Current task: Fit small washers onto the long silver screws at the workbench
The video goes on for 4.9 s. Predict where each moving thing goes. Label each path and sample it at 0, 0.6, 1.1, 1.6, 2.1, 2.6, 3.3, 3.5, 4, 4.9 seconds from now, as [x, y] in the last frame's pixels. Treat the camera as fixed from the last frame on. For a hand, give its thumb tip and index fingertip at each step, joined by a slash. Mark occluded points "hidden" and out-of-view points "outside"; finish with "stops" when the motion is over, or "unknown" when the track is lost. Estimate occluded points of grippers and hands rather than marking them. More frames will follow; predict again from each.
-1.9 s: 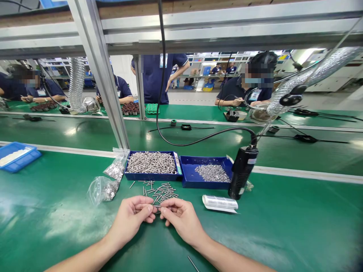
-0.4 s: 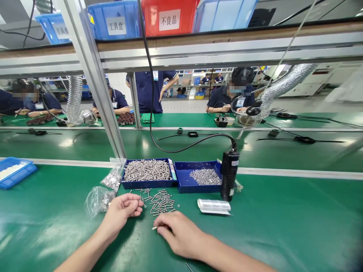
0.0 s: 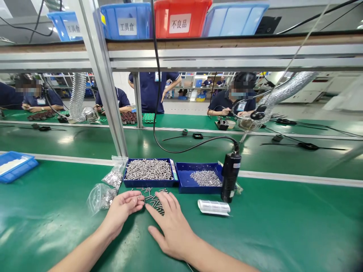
left hand: [142, 196]/[141, 193] [142, 199]/[141, 196] [152, 213]/[150, 210] [155, 217]/[153, 216] [155, 218]/[153, 216] [156, 221]/[152, 223] [148, 205]/[147, 205] [148, 207]/[147, 206] [147, 205]/[145, 196] [143, 212]/[153, 204]
right hand: [154, 226]/[148, 205] [164, 258]/[166, 238] [165, 223]/[163, 225] [158, 219]/[158, 222] [158, 221]/[158, 224] [155, 231]/[154, 225] [167, 186]/[165, 185] [160, 173]/[164, 176] [157, 198]/[159, 206] [155, 214]/[158, 218]

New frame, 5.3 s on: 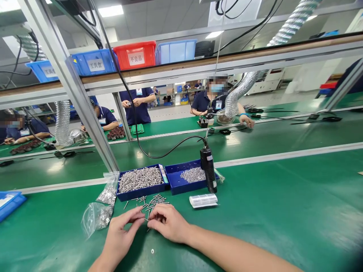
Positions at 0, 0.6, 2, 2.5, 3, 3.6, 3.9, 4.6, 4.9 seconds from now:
clear plastic bag of washers: [97, 218] [97, 218] [103, 209] [106, 206] [101, 211] [96, 215] stops
long silver screw: [146, 219] [135, 218] hidden hidden hidden hidden hidden hidden hidden
left hand: [142, 220]/[143, 210] [139, 226]/[135, 204] [95, 220]/[98, 214] [102, 217]/[102, 207] [96, 212]/[99, 214] [140, 214]/[139, 224] [149, 217]/[147, 224] [150, 217]/[152, 226] [153, 218]/[153, 228]
right hand: [148, 227]/[151, 223] [150, 235]/[148, 212] [148, 177]/[146, 183] unknown

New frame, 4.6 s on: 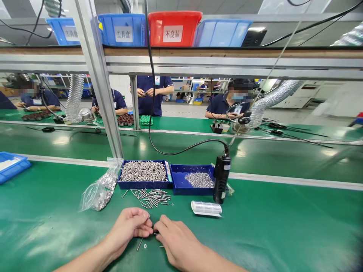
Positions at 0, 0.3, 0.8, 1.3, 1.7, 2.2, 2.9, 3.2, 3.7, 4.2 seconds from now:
long silver screw: hidden [159, 218] [152, 218] [154, 218] [153, 212] [153, 213] [152, 215] [151, 219] [152, 219] hidden
left hand: [150, 212]/[150, 220] [153, 214]/[150, 223] [153, 214]/[151, 223] [153, 214]/[153, 220] [147, 206]/[147, 207] [151, 212]/[150, 211] [151, 212]/[151, 213] [151, 213]/[149, 216] [151, 214]/[150, 218] [149, 211]/[147, 216]
right hand: [161, 235]/[158, 235] [159, 211]/[158, 214] [155, 217]/[154, 218] [158, 220]/[158, 225] [158, 212]/[158, 216] [157, 213]/[156, 216] [156, 215]/[154, 219] [154, 220]/[153, 224] [155, 221]/[152, 228] [162, 221]/[161, 218]

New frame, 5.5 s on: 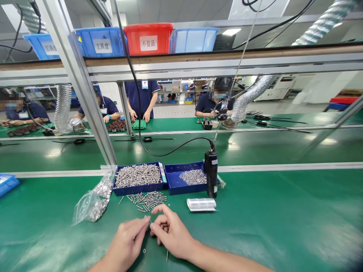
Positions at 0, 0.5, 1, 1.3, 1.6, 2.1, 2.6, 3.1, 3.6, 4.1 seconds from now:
long silver screw: hidden hidden hidden hidden hidden [151, 219] [149, 222] [150, 226] [155, 213] [163, 205]
left hand: [150, 226]/[155, 222] [142, 210]/[142, 211] [143, 212]/[144, 213] [144, 212]/[144, 214] [143, 213]/[144, 214] [145, 216]/[145, 219] [148, 220]/[147, 216] [150, 222]/[148, 225] [146, 217]/[147, 219] [144, 221]/[146, 228]
right hand: [152, 226]/[152, 216] [159, 214]/[157, 215] [162, 214]/[159, 217] [167, 217]/[163, 219] [167, 213]/[164, 213] [158, 218]/[158, 223] [153, 222]/[154, 226] [151, 229]/[151, 228] [155, 216]/[152, 208] [168, 210]/[162, 209]

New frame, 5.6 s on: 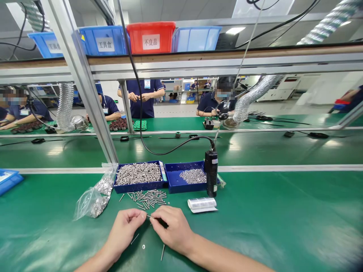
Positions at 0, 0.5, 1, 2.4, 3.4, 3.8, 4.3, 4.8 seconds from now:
long silver screw: [163, 252] [163, 252] [163, 252] hidden [155, 219] [137, 216] hidden hidden
left hand: [148, 214]/[148, 221] [142, 223]/[150, 217] [136, 206]/[135, 210] [147, 215]/[143, 223] [147, 220]/[153, 219] [135, 216]/[134, 217] [148, 233]/[146, 238] [135, 209]/[135, 214]
right hand: [153, 219]/[151, 221] [151, 222]/[149, 222] [165, 213]/[159, 213] unknown

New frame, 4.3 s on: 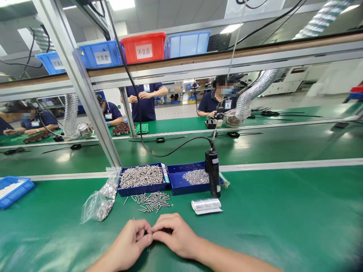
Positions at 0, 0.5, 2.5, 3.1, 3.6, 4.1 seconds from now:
long silver screw: hidden hidden [160, 213] [155, 222] [156, 228] hidden
left hand: [152, 235]/[150, 240] [138, 212]/[138, 216] unknown
right hand: [152, 238]/[150, 235] [158, 218]/[163, 222] [160, 220]/[156, 215] [159, 230]/[155, 211] [158, 235]/[153, 219] [160, 230]/[157, 227]

